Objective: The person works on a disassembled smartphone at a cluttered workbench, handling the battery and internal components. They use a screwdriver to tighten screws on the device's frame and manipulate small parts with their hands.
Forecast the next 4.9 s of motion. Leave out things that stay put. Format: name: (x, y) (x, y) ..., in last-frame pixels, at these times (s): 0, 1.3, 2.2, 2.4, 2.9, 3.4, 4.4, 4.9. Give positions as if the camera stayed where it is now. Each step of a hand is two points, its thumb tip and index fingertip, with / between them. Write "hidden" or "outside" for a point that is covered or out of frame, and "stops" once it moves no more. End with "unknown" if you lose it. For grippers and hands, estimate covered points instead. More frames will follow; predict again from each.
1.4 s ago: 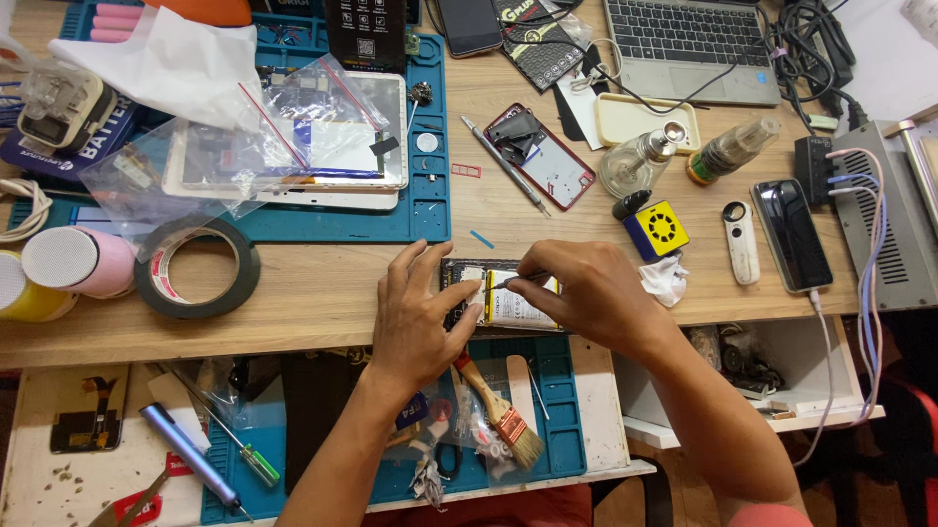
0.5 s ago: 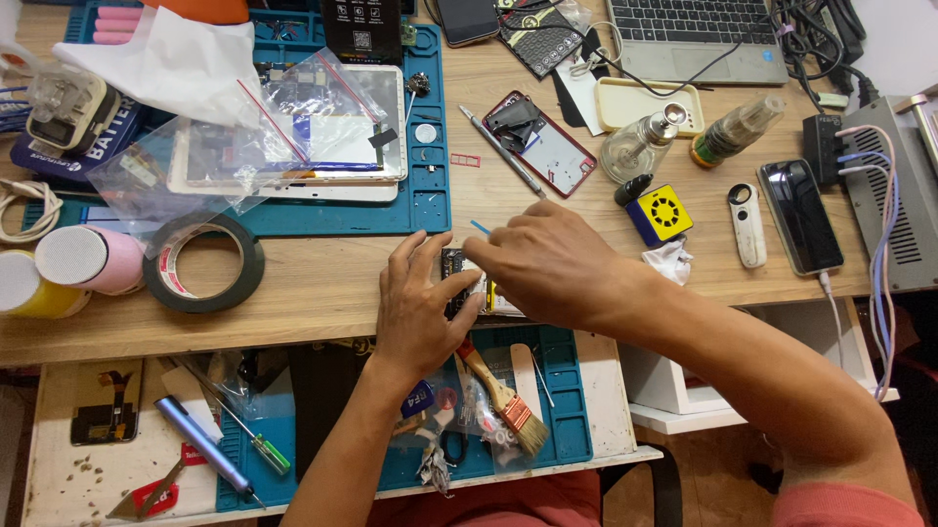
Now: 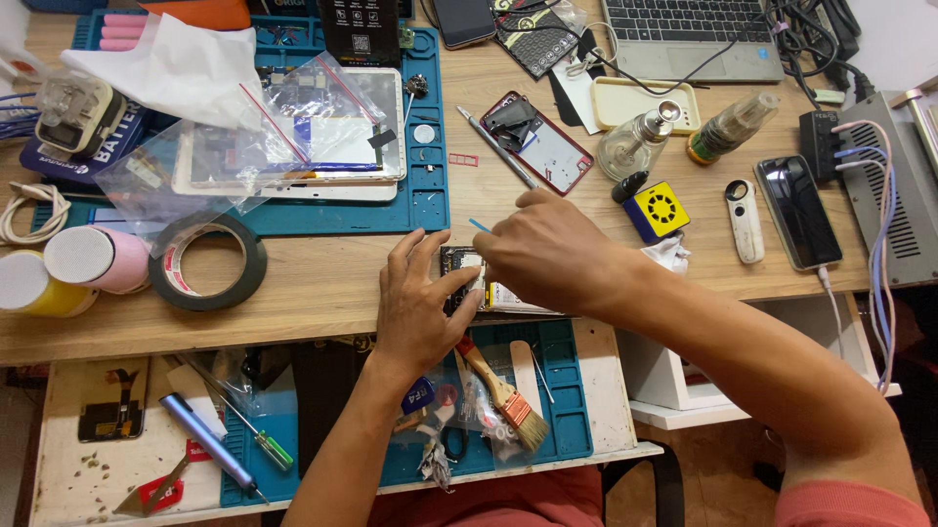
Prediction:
slim precision screwdriver: hidden (486, 266) (488, 266) (488, 268) (489, 268) (491, 267) (616, 209) (575, 249)
left hand: (478, 292)/(478, 275) (478, 292)/(478, 275) (479, 292)/(479, 276) (480, 293)/(480, 274) (480, 293)/(480, 275) (480, 293)/(479, 275) (491, 305)/(481, 256) (447, 278)/(452, 264)
right hand: (490, 274)/(498, 260) (491, 272)/(489, 252) (492, 276)/(491, 250) (487, 275)/(497, 256) (489, 268)/(497, 257) (493, 272)/(505, 263) (605, 206)/(611, 200) (576, 253)/(573, 239)

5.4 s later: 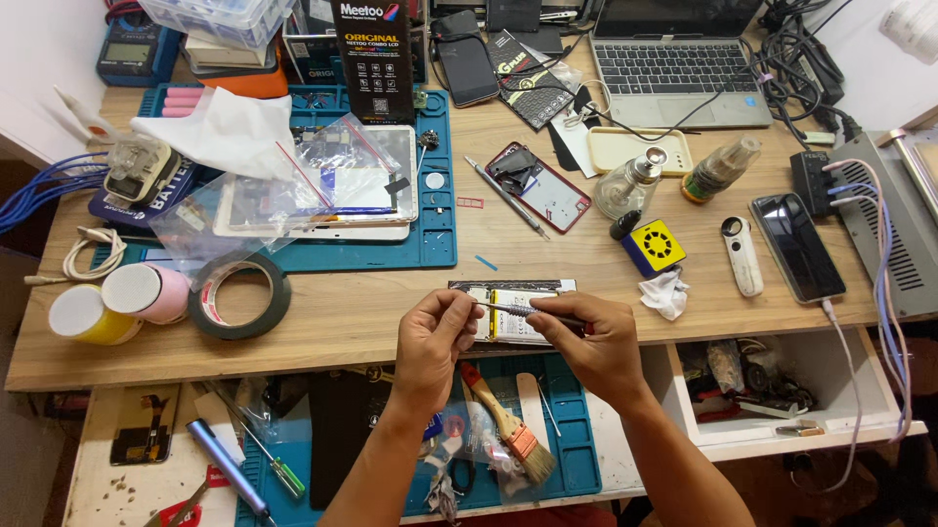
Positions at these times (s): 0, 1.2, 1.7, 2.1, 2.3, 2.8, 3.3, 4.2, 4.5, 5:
slim precision screwdriver: (531, 313) (520, 290) (482, 289) (474, 288) (469, 287) (457, 286) (453, 297) stops
left hand: (465, 299)/(475, 302) (445, 332)/(457, 318) (453, 333)/(457, 312) stops
right hand: (534, 313)/(528, 298) (519, 291)/(515, 285) (479, 290)/(482, 289) (472, 290)/(479, 289) (460, 292)/(467, 293) (464, 287)/(449, 268) (453, 278)/(471, 274) (447, 292)/(473, 274) (455, 285)/(466, 283) (452, 290)/(467, 278)

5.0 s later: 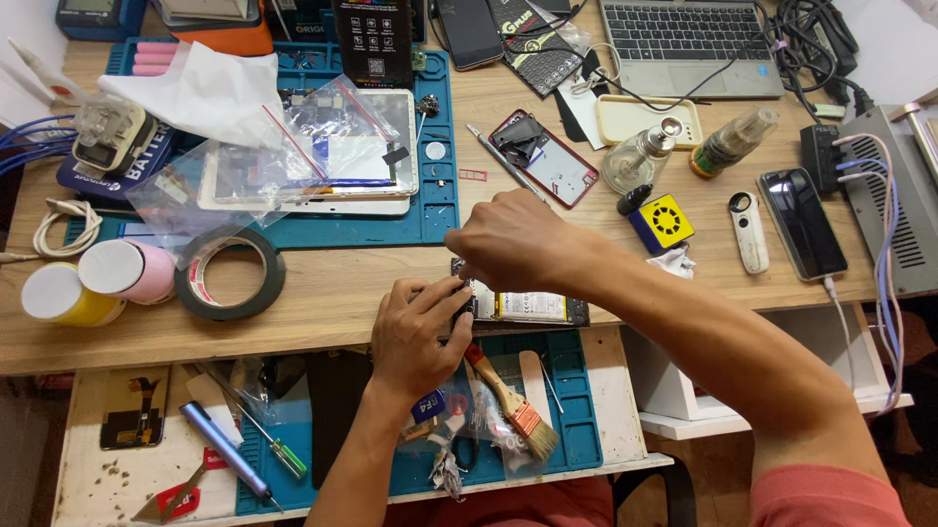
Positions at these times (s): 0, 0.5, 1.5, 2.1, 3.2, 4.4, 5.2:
slim precision screwdriver: (467, 274) (647, 173) (599, 231) (592, 253) (569, 268) (522, 288) (525, 293)
left hand: (466, 313)/(469, 292) (475, 318)/(476, 288) (473, 284)/(471, 265) (523, 263)/(535, 237) (449, 226)/(433, 203) (447, 274)/(455, 273) (460, 287)/(463, 282)
right hand: (464, 268)/(479, 255) (625, 175)/(632, 159) (590, 235)/(592, 223) (585, 254)/(583, 243) (563, 267)/(565, 251) (518, 293)/(518, 274) (522, 298)/(520, 281)

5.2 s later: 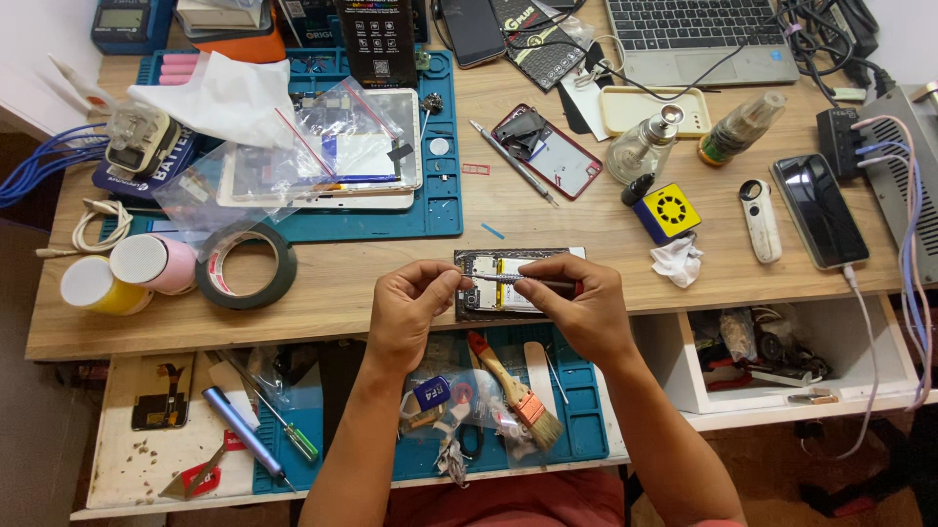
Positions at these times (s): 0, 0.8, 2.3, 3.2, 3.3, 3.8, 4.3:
slim precision screwdriver: (522, 280) (522, 272) hidden hidden hidden hidden (620, 162)
left hand: (458, 275)/(461, 270) (441, 284)/(445, 291) (471, 311)/(460, 285) (474, 309)/(461, 286) (473, 310)/(462, 287) (475, 308)/(462, 287) (483, 308)/(467, 285)
right hand: (519, 285)/(517, 269) (518, 278)/(518, 260) (482, 281)/(479, 285) (472, 281)/(486, 266) (469, 283)/(489, 264) (475, 283)/(483, 270) (606, 168)/(606, 151)

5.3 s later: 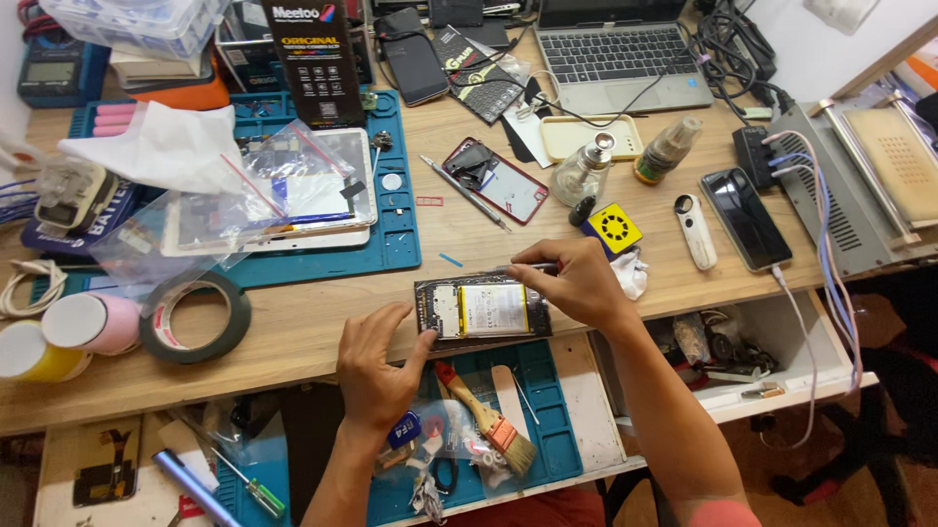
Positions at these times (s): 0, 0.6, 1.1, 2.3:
slim precision screwdriver: (528, 268) (469, 315) (469, 315) (475, 323)
left hand: (431, 333)/(410, 305) (407, 332)/(410, 328) (404, 322)/(406, 325) (413, 328)/(412, 329)
right hand: (509, 270)/(510, 266) (470, 314)/(465, 309) (470, 315)/(465, 308) (470, 325)/(464, 316)

